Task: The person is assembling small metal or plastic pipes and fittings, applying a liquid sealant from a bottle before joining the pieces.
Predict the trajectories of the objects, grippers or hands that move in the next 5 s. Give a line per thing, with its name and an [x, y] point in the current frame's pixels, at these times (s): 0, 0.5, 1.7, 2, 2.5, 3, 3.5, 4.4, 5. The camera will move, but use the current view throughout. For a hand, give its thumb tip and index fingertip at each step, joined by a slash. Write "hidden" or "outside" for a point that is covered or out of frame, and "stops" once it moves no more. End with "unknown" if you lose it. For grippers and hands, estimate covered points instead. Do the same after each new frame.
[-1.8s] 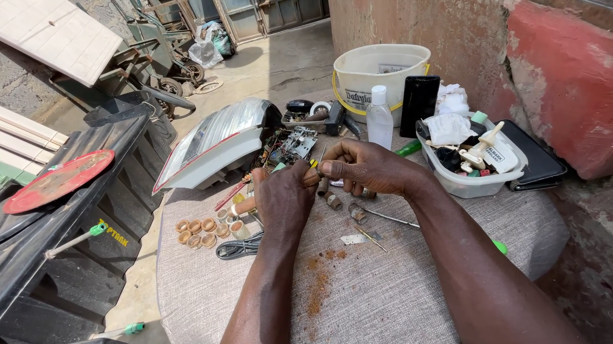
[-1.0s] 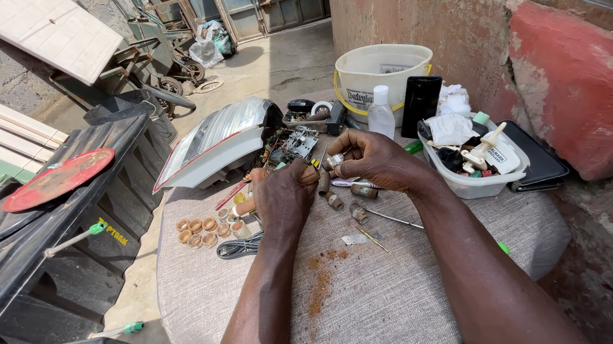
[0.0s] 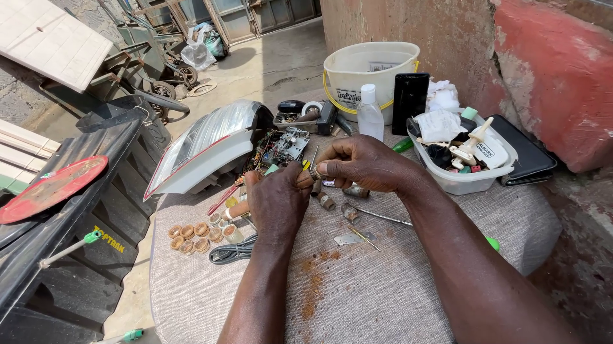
right hand: [318, 169]/[318, 167] [317, 175]/[315, 166] [321, 147]/[332, 181] [321, 152]/[331, 177] [306, 159]/[320, 178] [305, 142]/[330, 190] [313, 141]/[314, 171] [312, 158]/[323, 174] [312, 151]/[319, 166]

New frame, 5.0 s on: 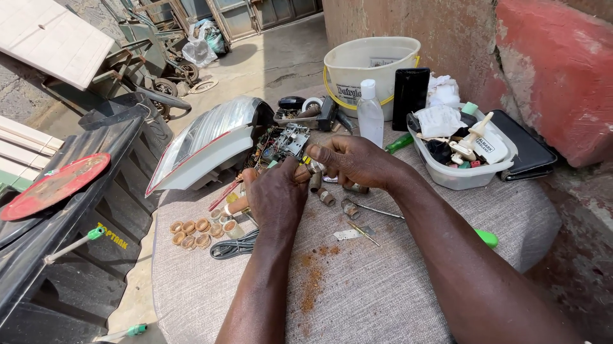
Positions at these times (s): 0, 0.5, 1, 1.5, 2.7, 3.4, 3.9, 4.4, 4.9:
long rusty pipe with coupling: [268, 191] [270, 190] [270, 184] [275, 167] [274, 146] [242, 148] [244, 152] [239, 154] [238, 156]
short metal fitting with white thread tape: [315, 166] [317, 165] [326, 151] [331, 136] [328, 140] [304, 163] [300, 161] stops
left hand: [301, 167]/[298, 179] [302, 166]/[298, 179] [303, 161]/[295, 169] [303, 158]/[307, 154] [307, 153]/[310, 146] [292, 149]/[290, 141] [293, 149]/[291, 143] [287, 147]/[287, 146] [284, 147]/[284, 146]
right hand: [312, 147]/[319, 162] [313, 169]/[315, 164] [329, 162]/[321, 145] [331, 147]/[327, 128] [329, 151]/[324, 132] [307, 172]/[306, 156] [301, 160]/[303, 164] [299, 166]/[299, 153] [296, 165]/[296, 155]

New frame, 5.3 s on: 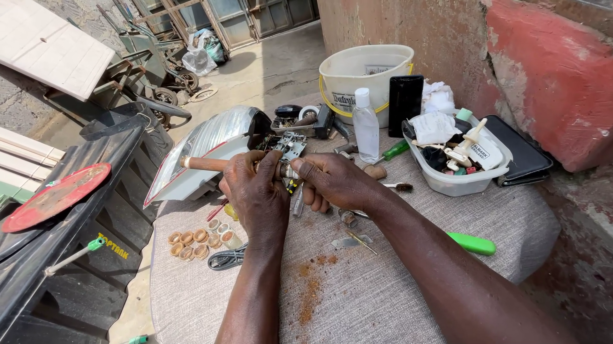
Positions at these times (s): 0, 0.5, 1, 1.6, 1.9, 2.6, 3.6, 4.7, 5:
long rusty pipe with coupling: [232, 166] [231, 169] [231, 168] [232, 167] [234, 168] [238, 166] [246, 179] [212, 195] [210, 193]
short metal fitting with white thread tape: [289, 170] [290, 170] [288, 171] [291, 171] [290, 173] [295, 175] [294, 173] [271, 209] [270, 207]
left hand: [279, 157]/[279, 157] [275, 157]/[276, 158] [275, 158]/[277, 157] [279, 159]/[280, 159] [279, 159]/[280, 160] [285, 160]/[286, 162] [207, 170]/[221, 181] [188, 174]/[220, 188] [187, 173]/[219, 186]
right hand: [295, 162]/[296, 184] [288, 181]/[292, 165] [294, 156]/[293, 180] [288, 176]/[293, 170] [294, 161]/[298, 176] [296, 158]/[302, 192] [293, 165]/[297, 177] [271, 203]/[281, 212] [270, 198]/[276, 213]

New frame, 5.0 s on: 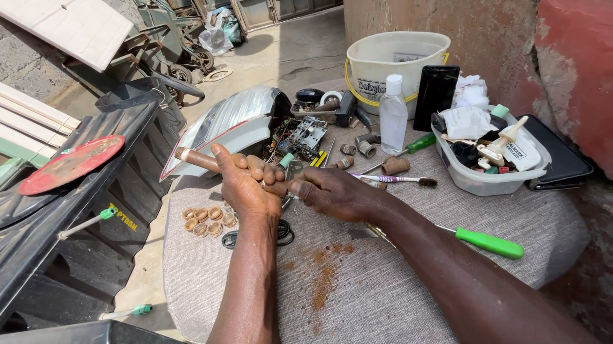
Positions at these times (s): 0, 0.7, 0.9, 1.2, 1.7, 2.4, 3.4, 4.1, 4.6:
long rusty pipe with coupling: [232, 170] [247, 165] [248, 163] [243, 163] [229, 167] [229, 171] [230, 171] [233, 171] [236, 170]
short metal fitting with white thread tape: [292, 189] [307, 197] [307, 198] [299, 202] [290, 193] [294, 194] [293, 192] [298, 194] [302, 195]
left hand: [211, 147]/[242, 164] [235, 138]/[264, 163] [240, 139]/[268, 167] [230, 139]/[257, 165] [212, 143]/[241, 163] [210, 145]/[242, 167] [211, 147]/[242, 166] [216, 145]/[245, 166] [220, 145]/[249, 165]
right hand: [294, 180]/[297, 196] [291, 204]/[304, 218] [277, 198]/[299, 218] [299, 208]/[287, 206] [281, 202]/[289, 182] [287, 205]/[297, 185] [290, 200]/[293, 188] [292, 207]/[302, 190] [296, 207]/[304, 190]

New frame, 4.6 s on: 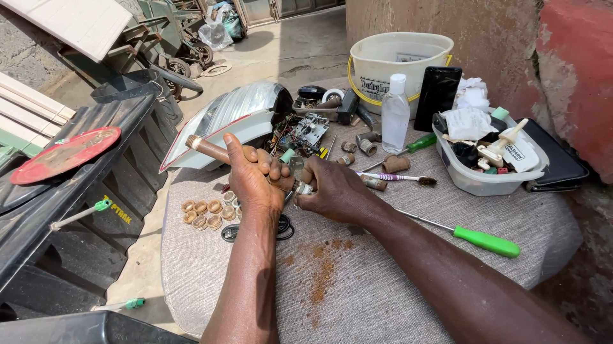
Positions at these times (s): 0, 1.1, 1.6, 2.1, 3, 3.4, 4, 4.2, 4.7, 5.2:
short metal fitting with white thread tape: [304, 188] [312, 175] [352, 159] [346, 171] [354, 161] [355, 171] [351, 180] hidden hidden hidden
short rusty threaded fitting: hidden hidden [342, 190] [342, 190] [342, 190] [342, 190] [342, 190] [342, 190] [339, 190] [310, 166]
left hand: [224, 136]/[252, 157] [211, 140]/[241, 156] [225, 140]/[254, 152] stops
right hand: [297, 200]/[306, 184] [313, 188]/[316, 172] [350, 171]/[353, 158] [341, 177]/[340, 165] [349, 166]/[357, 159] [353, 170]/[357, 171] [347, 179]/[350, 171] [344, 188]/[349, 183] [336, 191]/[345, 191] [309, 173]/[305, 158]

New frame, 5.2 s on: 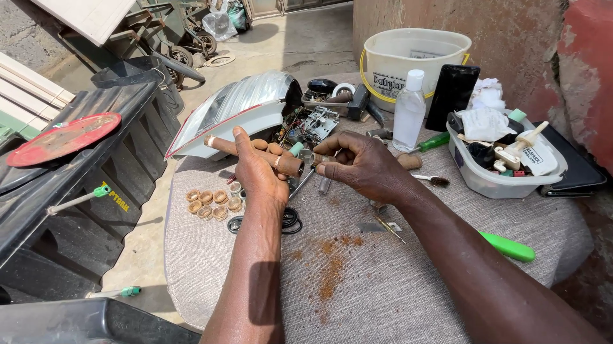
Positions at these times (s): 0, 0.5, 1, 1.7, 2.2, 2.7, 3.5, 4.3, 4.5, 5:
long rusty pipe with coupling: [254, 155] [244, 156] [242, 157] [243, 155] [247, 155] [247, 154] [249, 155] [246, 158] [247, 156] [242, 157]
short rusty threaded fitting: [323, 161] [311, 163] [310, 163] [307, 163] [309, 168] [306, 169] [308, 171] [308, 174] [309, 173] [303, 174]
left hand: [234, 130]/[261, 143] [237, 129]/[252, 147] [247, 131]/[246, 147] [247, 128]/[246, 144] [246, 130]/[251, 146] [244, 128]/[253, 144] [244, 128]/[253, 146] [241, 131]/[249, 150] [240, 129]/[252, 146] [230, 131]/[249, 150]
right hand: [322, 168]/[317, 152] [305, 173]/[307, 153] [311, 173]/[308, 156] [314, 151]/[308, 174] [318, 148]/[314, 189] [313, 151]/[312, 190] [314, 156]/[314, 187] [304, 161]/[313, 180] [310, 155]/[308, 193] [291, 173]/[305, 176]

